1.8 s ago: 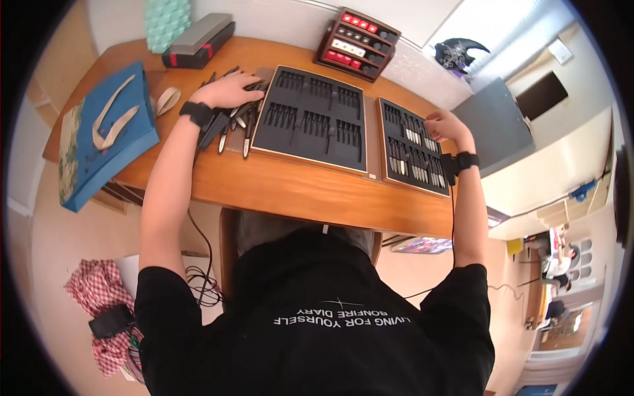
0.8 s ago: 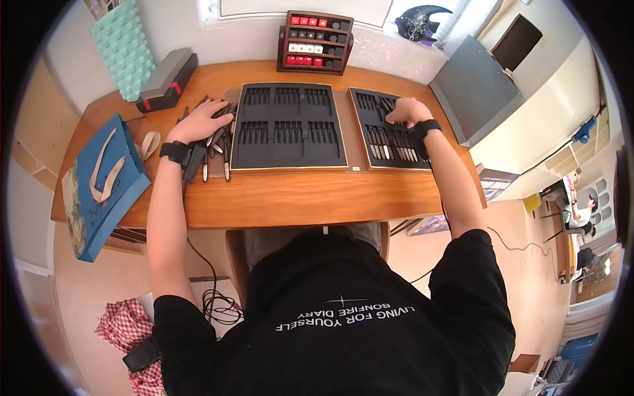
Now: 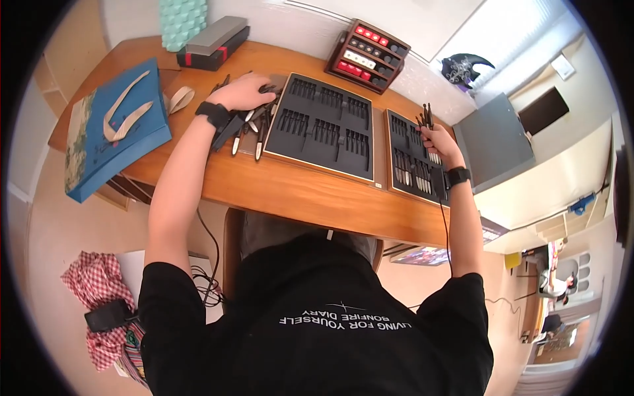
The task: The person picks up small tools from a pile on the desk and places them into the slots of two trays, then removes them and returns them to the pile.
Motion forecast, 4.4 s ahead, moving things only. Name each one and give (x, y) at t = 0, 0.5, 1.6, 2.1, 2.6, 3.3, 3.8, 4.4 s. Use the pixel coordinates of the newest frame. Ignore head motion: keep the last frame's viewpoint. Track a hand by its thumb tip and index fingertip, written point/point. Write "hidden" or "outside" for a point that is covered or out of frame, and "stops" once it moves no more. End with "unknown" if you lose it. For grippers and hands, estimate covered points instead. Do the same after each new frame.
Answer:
bunch of black and silver pen-like tools: (427, 122) (303, 83) (261, 74) (255, 80) hidden hidden hidden hidden
left hand: (274, 96)/(269, 82) (290, 54)/(316, 61) (256, 48)/(267, 52) (251, 81)/(247, 72) (274, 99)/(263, 80) unknown
right hand: (420, 127)/(416, 130) (295, 95)/(286, 102) (292, 110)/(303, 81) (417, 131)/(413, 126) (440, 159)/(452, 149) (432, 158)/(439, 161) stops

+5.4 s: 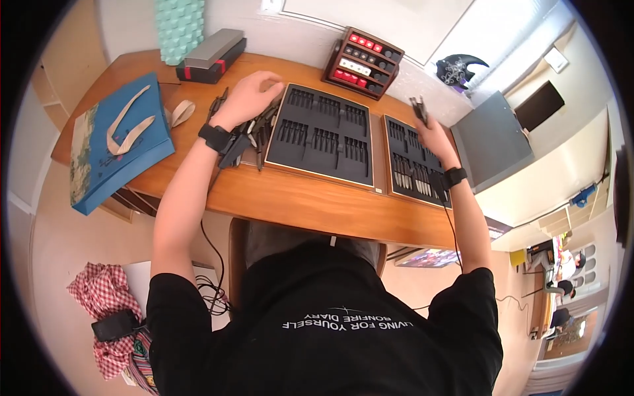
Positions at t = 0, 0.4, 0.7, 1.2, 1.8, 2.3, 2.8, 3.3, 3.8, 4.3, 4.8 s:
bunch of black and silver pen-like tools: (420, 112) (287, 104) (282, 77) (267, 88) (263, 92) (247, 85) hidden hidden hidden hidden hidden
single black and silver pen-like tool: hidden hidden hidden hidden (288, 146) (286, 135) (290, 129) (289, 131) (282, 121) (284, 114) (274, 108)
left hand: (281, 84)/(278, 80) (285, 67)/(310, 71) (279, 63)/(305, 72) (266, 65)/(286, 76) (262, 69)/(274, 79) (250, 57)/(254, 75) (285, 134)/(284, 105) (288, 122)/(277, 93) (278, 135)/(285, 102) (273, 121)/(286, 105) (269, 112)/(267, 105)
right hand: (415, 120)/(414, 120) (284, 122)/(293, 124) (270, 93)/(278, 97) (280, 108)/(280, 86) (280, 103)/(284, 87) (290, 139)/(297, 140) (333, 120)/(334, 120) (420, 169)/(423, 167) (401, 181)/(415, 158) stops

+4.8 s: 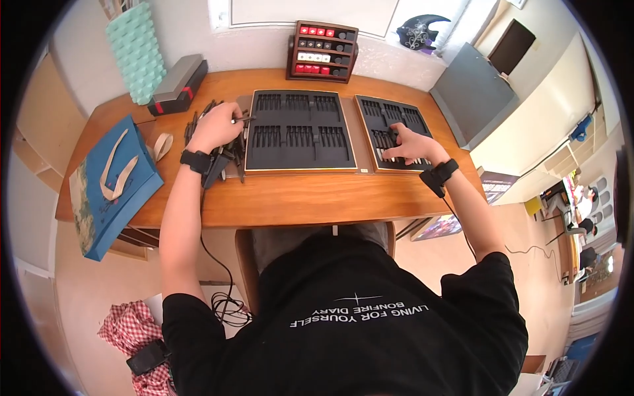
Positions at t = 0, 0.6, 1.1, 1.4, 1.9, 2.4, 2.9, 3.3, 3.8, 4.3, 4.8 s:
bunch of black and silver pen-like tools: (386, 144) (392, 140) (399, 132) (382, 119) (265, 104) (244, 122) (240, 112) (245, 110) (219, 120) hidden hidden
left hand: (240, 123)/(237, 117) (239, 123)/(232, 119) (236, 120)/(229, 120) (233, 115)/(226, 113) (245, 88)/(255, 106) (257, 96)/(250, 107) (234, 82)/(237, 100) (238, 83)/(239, 98) (214, 90)/(210, 104) (239, 124)/(235, 115) (236, 122)/(231, 117)
right hand: (385, 157)/(395, 129) (394, 147)/(396, 131) (396, 137)/(401, 135) (381, 123)/(375, 119) (272, 110)/(270, 105) (251, 132)/(246, 125) (250, 88)/(244, 101) (254, 79)/(244, 100) (300, 92)/(294, 93) (393, 130)/(390, 132) (379, 151)/(388, 151)

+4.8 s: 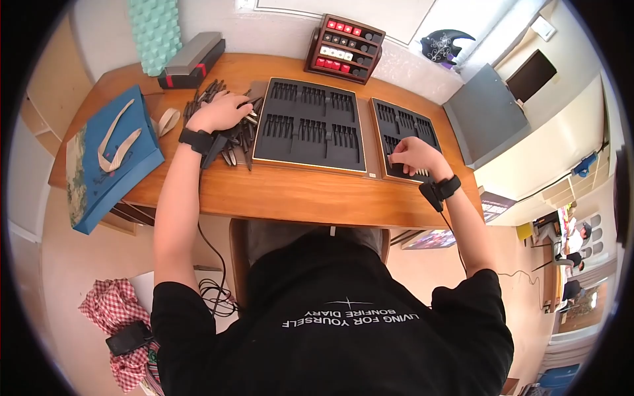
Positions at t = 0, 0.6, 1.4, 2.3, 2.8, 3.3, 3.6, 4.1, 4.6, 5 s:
bunch of black and silver pen-like tools: (417, 163) (417, 163) hidden (417, 159) (418, 156) (418, 156) (418, 154) (433, 139) (304, 107) (253, 71)
single black and silver pen-like tool: (390, 155) (346, 126) hidden hidden hidden hidden hidden hidden hidden hidden
right hand: (390, 157)/(397, 159) (349, 139)/(353, 139) (342, 132)/(340, 133) (416, 170)/(429, 157) (415, 169)/(431, 160) (417, 170)/(431, 159) (420, 168)/(431, 156) (434, 146)/(432, 148) (315, 124)/(309, 120) (246, 82)/(260, 68)

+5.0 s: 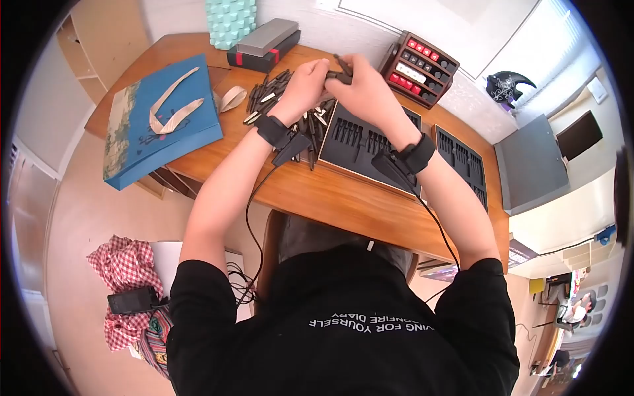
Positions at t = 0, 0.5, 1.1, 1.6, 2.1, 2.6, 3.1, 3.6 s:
bunch of black and silver pen-like tools: (339, 73) (329, 84) (335, 75) (318, 78) (307, 97) hidden hidden hidden
bunch of black and silver pen-like tools: (481, 206) (481, 206) (481, 206) (481, 206) (480, 204) (479, 202) (478, 197) (499, 181)
left hand: (328, 62)/(336, 79) (319, 55)/(335, 86) (326, 64)/(333, 79) (310, 54)/(310, 73) (310, 82)/(292, 88) (319, 93)/(303, 90) (319, 94)/(304, 90) (320, 87)/(304, 85)
right hand: (332, 82)/(345, 71) (340, 71)/(346, 88) (322, 67)/(336, 54) (337, 96)/(365, 62) (474, 182)/(485, 167) (475, 211)/(481, 204) (480, 210)/(482, 213) (493, 189)/(495, 194)

